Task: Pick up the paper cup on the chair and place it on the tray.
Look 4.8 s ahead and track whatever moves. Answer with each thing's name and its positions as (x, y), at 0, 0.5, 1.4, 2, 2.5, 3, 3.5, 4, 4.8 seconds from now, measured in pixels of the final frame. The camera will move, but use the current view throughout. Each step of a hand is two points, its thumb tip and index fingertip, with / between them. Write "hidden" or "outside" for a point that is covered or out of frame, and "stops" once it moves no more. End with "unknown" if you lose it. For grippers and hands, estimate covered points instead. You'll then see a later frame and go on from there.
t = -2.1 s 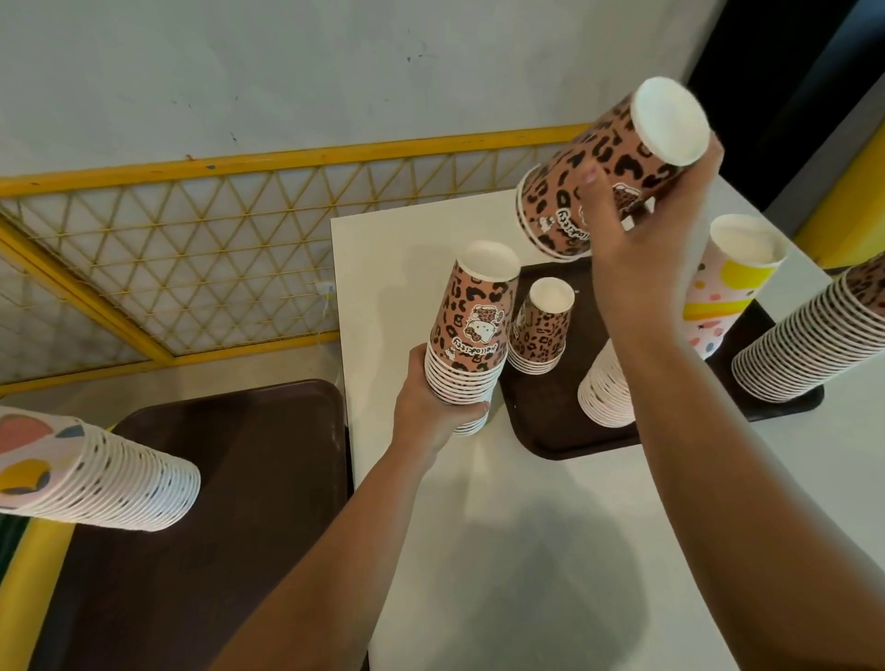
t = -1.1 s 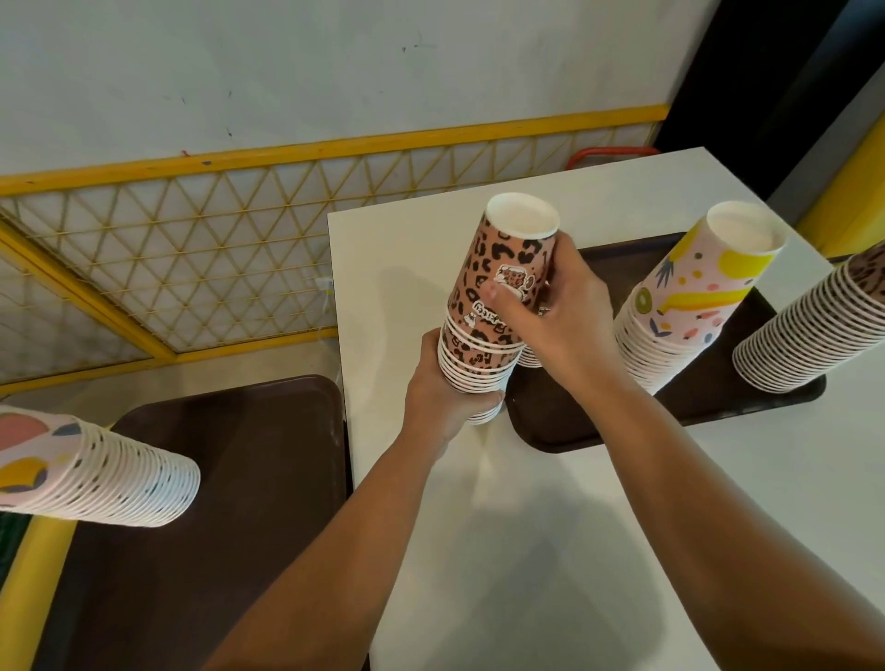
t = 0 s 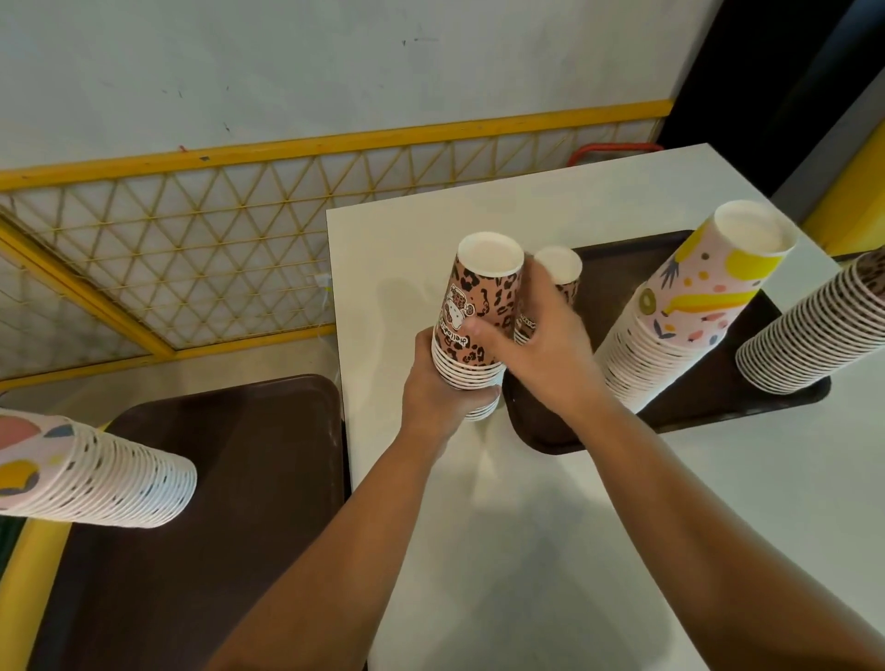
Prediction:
stack of leopard-print paper cups: (473, 329) (471, 370) (473, 336) (476, 372) (471, 339) (475, 335) (474, 377) (480, 337) (485, 358)
small bunch of leopard-print cups: hidden (504, 268) (541, 292) (541, 292) (541, 292) hidden hidden hidden hidden
small bunch of leopard-print cups: hidden hidden hidden (500, 296) (600, 179) (559, 278) (559, 278) (559, 278) hidden
small bunch of leopard-print cups: hidden hidden hidden hidden hidden hidden (496, 297) (613, 151) (565, 258)
left hand: (501, 394)/(456, 331) (507, 398)/(459, 334) (508, 395)/(461, 330) (510, 394)/(465, 330) (500, 395)/(453, 332) (504, 391)/(456, 328) (512, 383)/(463, 334) (507, 387)/(459, 334) (520, 383)/(469, 324)
right hand: (467, 315)/(507, 248) (478, 290)/(514, 245) (495, 281)/(544, 227) (475, 295)/(521, 241) (574, 170)/(641, 145) (539, 251)/(591, 204) (474, 317)/(514, 261) (575, 162)/(639, 139) (473, 336)/(501, 280)

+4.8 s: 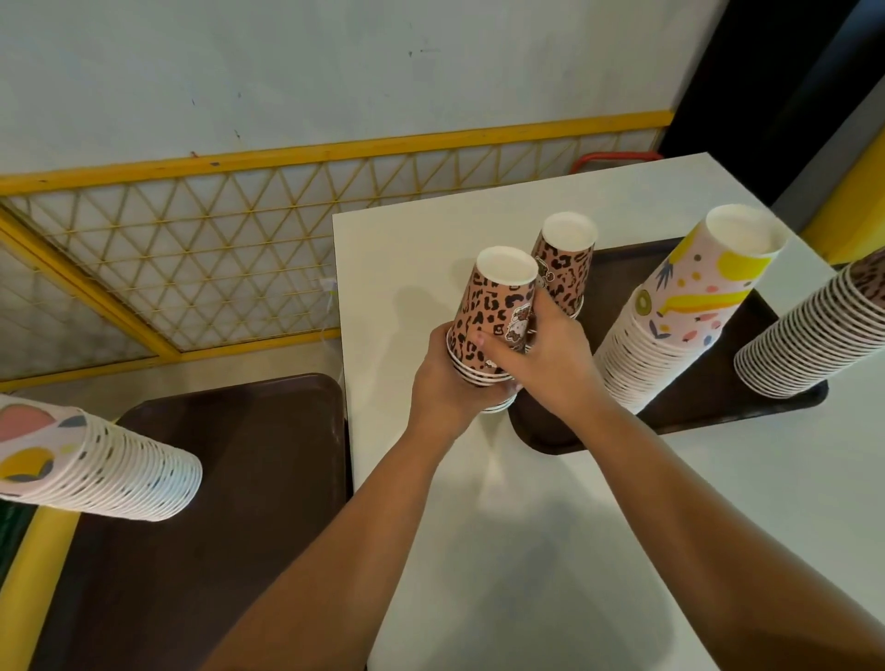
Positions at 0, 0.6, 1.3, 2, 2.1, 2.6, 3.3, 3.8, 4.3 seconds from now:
stack of leopard-print paper cups: (485, 357) (486, 334) (486, 326) (488, 353) (490, 335) (488, 325) (495, 312) (495, 363) (476, 304)
small bunch of leopard-print cups: (495, 307) (589, 181) (552, 295) (552, 295) (552, 295) (552, 295) hidden hidden hidden
small bunch of leopard-print cups: hidden hidden hidden (532, 247) (578, 185) (583, 210) (563, 230) stops
small bunch of leopard-print cups: hidden hidden hidden hidden hidden hidden hidden (513, 288) (615, 121)
left hand: (519, 382)/(470, 324) (514, 387)/(467, 331) (515, 377)/(468, 326) (520, 383)/(473, 326) (516, 386)/(470, 329) (517, 378)/(469, 323) (524, 370)/(479, 316) (530, 378)/(483, 310) (513, 363)/(464, 308)
right hand: (474, 334)/(502, 281) (548, 204)/(604, 166) (472, 323)/(515, 257) (509, 272)/(540, 227) (546, 209)/(590, 174) (549, 239)/(608, 189) (491, 306)/(553, 248) (488, 307)/(528, 249) (568, 146)/(641, 97)

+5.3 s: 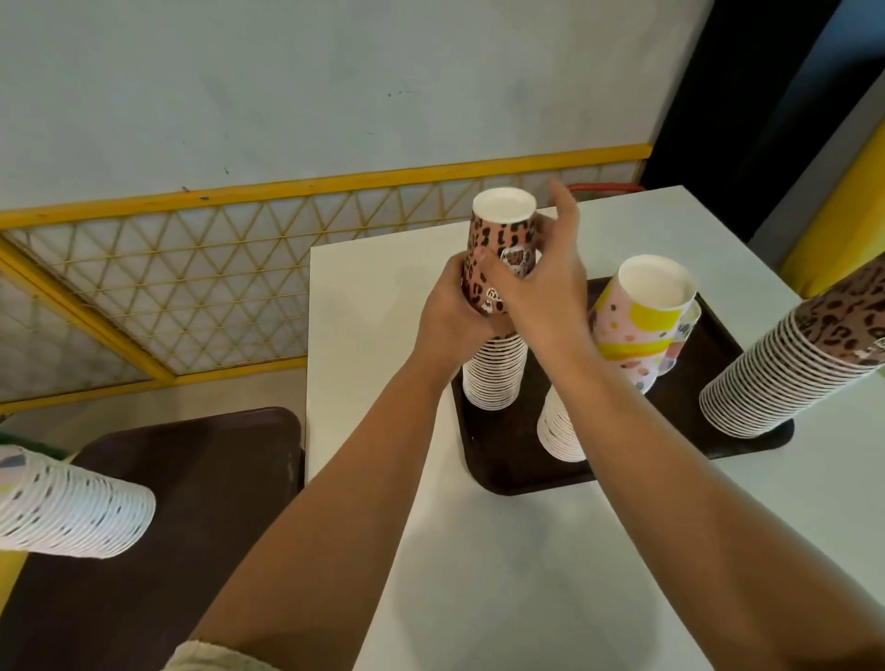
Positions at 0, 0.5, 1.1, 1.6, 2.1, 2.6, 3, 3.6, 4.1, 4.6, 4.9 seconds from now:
stack of pink fruit-print paper cups: (62, 509) (62, 509) (62, 509) (62, 509) outside (82, 466) (123, 448) (492, 436) (677, 465) (669, 497) (640, 485)
small bunch of pink fruit-print cups: hidden hidden hidden hidden hidden hidden hidden hidden hidden (737, 397) (750, 363)
left hand: (523, 316)/(484, 260) (455, 322)/(407, 268) (5, 462)/outside (11, 524)/outside (59, 524)/outside (159, 523)/(91, 480) (186, 539)/(150, 460) (525, 602)/(476, 472) (754, 629)/(640, 482) (732, 597)/(636, 464) (705, 566)/(636, 459)
right hand: (479, 255)/(550, 183) (469, 254)/(539, 174) (188, 448)/(180, 388) outside outside outside/(38, 429) outside/(67, 413) (426, 542)/(507, 426) (734, 518)/(757, 393) (738, 458)/(765, 369) (749, 415)/(771, 332)

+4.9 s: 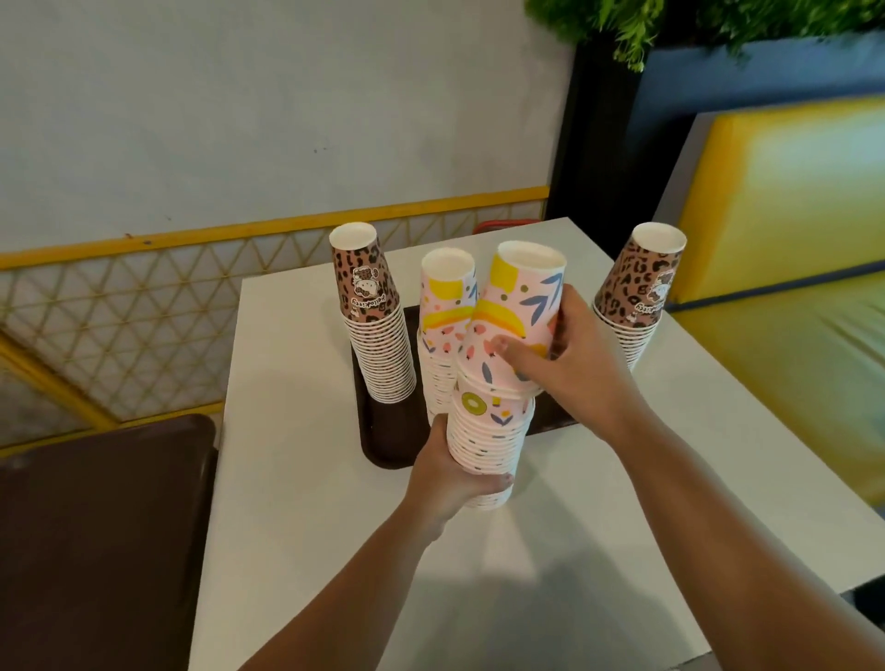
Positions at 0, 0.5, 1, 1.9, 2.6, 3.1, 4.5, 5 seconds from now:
stack of pink fruit-print paper cups: (488, 440) (494, 388) (486, 381) (504, 433) (491, 401) (492, 395) (495, 408) (501, 406)
small bunch of pink fruit-print cups: (513, 317) (556, 228) (530, 314) hidden (528, 335) hidden hidden hidden
small bunch of pink fruit-print cups: hidden hidden hidden (520, 327) (540, 270) (528, 316) stops
small bunch of pink fruit-print cups: hidden hidden hidden hidden hidden hidden (537, 242) (536, 265)
left hand: (518, 487)/(475, 415) (522, 469)/(475, 403) (517, 462)/(471, 405) (536, 472)/(486, 407) (521, 479)/(470, 415) stops
right hand: (488, 343)/(515, 291) (532, 237)/(572, 210) (506, 323)/(541, 297) (499, 340)/(516, 285) (521, 273)/(559, 246) (541, 266)/(540, 252) (517, 245)/(555, 223) (518, 270)/(554, 246)

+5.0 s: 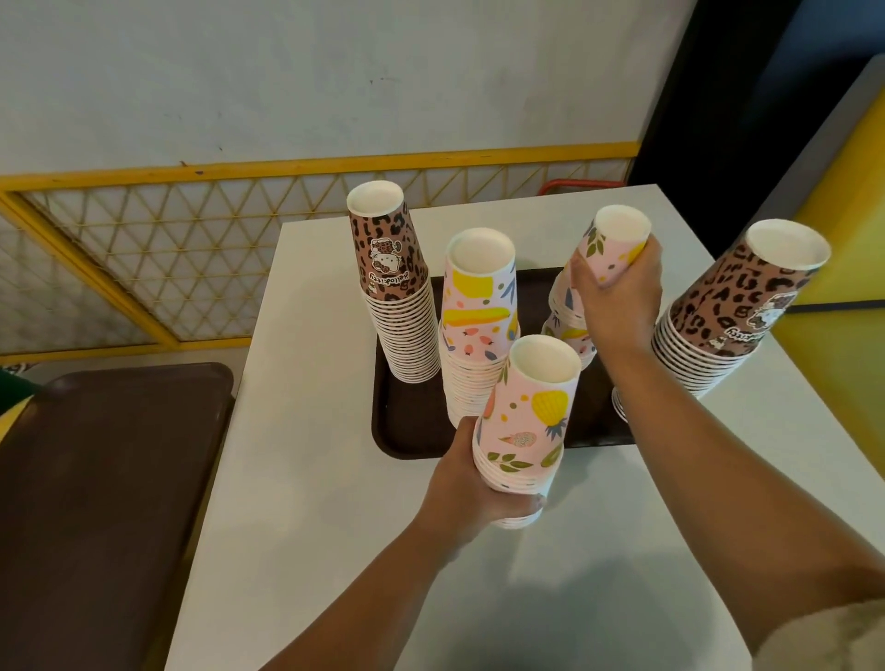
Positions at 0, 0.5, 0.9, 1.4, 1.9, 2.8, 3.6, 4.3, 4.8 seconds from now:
stack of pink fruit-print paper cups: (524, 427) (519, 425) (530, 476) (522, 446) (520, 435) (525, 427) (526, 474) (527, 436) (525, 430)
small bunch of pink fruit-print cups: (599, 263) (588, 334) (588, 334) (588, 334) (588, 334) hidden hidden hidden hidden
small bunch of pink fruit-print cups: hidden hidden (564, 439) (629, 317) (594, 238) (602, 313) (602, 313) (602, 313) hidden
small bunch of pink fruit-print cups: hidden hidden hidden hidden hidden hidden (562, 373) (610, 246) (591, 293)
left hand: (542, 507)/(506, 419) (551, 508)/(505, 417) (569, 517)/(514, 414) (554, 513)/(505, 429) (548, 502)/(502, 419) (555, 491)/(504, 411) (565, 505)/(516, 422) (549, 493)/(510, 420) (551, 486)/(509, 416)
right hand: (577, 257)/(630, 230) (610, 278)/(624, 249) (527, 410)/(553, 338) (620, 270)/(613, 259) (569, 230)/(619, 195) (595, 333)/(593, 286) (548, 376)/(567, 322) (584, 248)/(637, 208) (603, 304)/(617, 276)

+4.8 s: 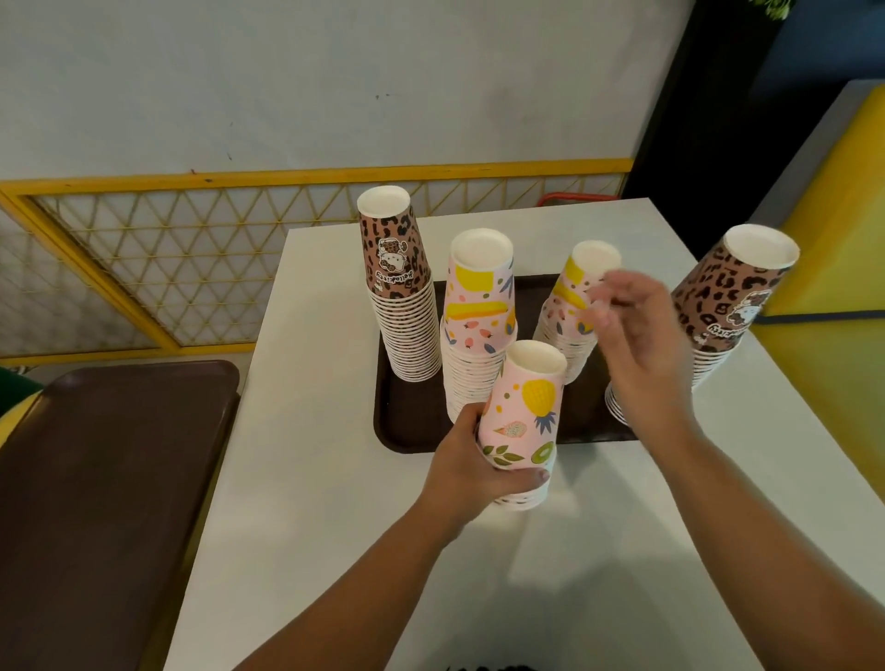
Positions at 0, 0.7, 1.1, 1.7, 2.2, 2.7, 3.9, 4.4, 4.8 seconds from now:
stack of pink fruit-print paper cups: (521, 421) (533, 471) (527, 427) (526, 419) (547, 419) (540, 463) (543, 412) (545, 463) (543, 429)
small bunch of pink fruit-print cups: hidden (551, 400) (643, 266) (595, 279) (595, 279) (595, 279) hidden hidden hidden
small bunch of pink fruit-print cups: hidden hidden hidden hidden hidden (586, 390) (630, 275) stops
small bunch of pink fruit-print cups: hidden hidden hidden hidden hidden hidden hidden (556, 395) (602, 313)
left hand: (546, 473)/(506, 408) (562, 484)/(520, 407) (549, 481)/(510, 416) (549, 472)/(510, 409) (572, 476)/(530, 408) (567, 484)/(527, 411) (568, 467)/(529, 407) (576, 480)/(537, 402) (567, 482)/(529, 411)
right hand: (593, 298)/(607, 273) (534, 398)/(552, 331) (635, 248)/(681, 214) (582, 250)/(641, 205) (529, 418)/(554, 348) (552, 374)/(569, 317) (539, 403)/(569, 333) (541, 399)/(561, 337) (601, 300)/(617, 269)

